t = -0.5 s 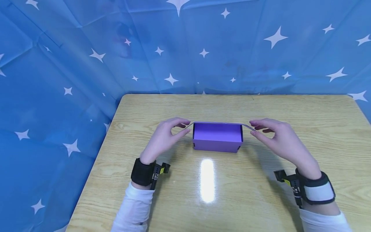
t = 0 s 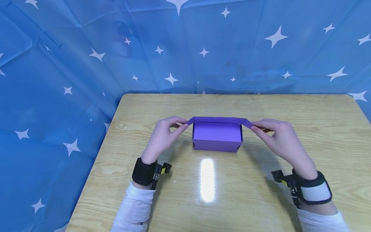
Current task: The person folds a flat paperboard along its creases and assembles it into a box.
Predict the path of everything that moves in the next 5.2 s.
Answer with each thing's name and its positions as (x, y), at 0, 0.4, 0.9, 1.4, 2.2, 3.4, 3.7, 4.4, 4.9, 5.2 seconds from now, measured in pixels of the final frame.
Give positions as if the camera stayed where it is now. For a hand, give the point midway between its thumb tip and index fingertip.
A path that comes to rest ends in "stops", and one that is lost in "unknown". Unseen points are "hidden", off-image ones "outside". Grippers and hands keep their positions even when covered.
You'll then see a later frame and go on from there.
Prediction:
left hand: (188, 125) (188, 123) (191, 123) (192, 124) (192, 125) (196, 127) stops
right hand: (249, 127) (248, 126) (243, 127) (242, 127) (240, 129) (239, 130) (239, 130) (230, 127) stops

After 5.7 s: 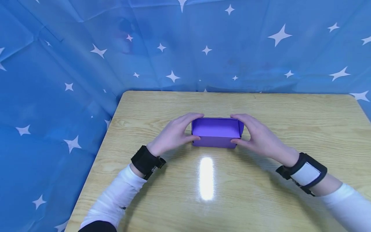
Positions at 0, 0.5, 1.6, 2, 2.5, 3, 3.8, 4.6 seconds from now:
left hand: (201, 127) (200, 128) (201, 131) (199, 133) (200, 132) (193, 116) (199, 121) (204, 127)
right hand: (231, 129) (231, 130) (230, 134) (230, 138) (230, 136) (234, 122) (229, 126) (229, 129)

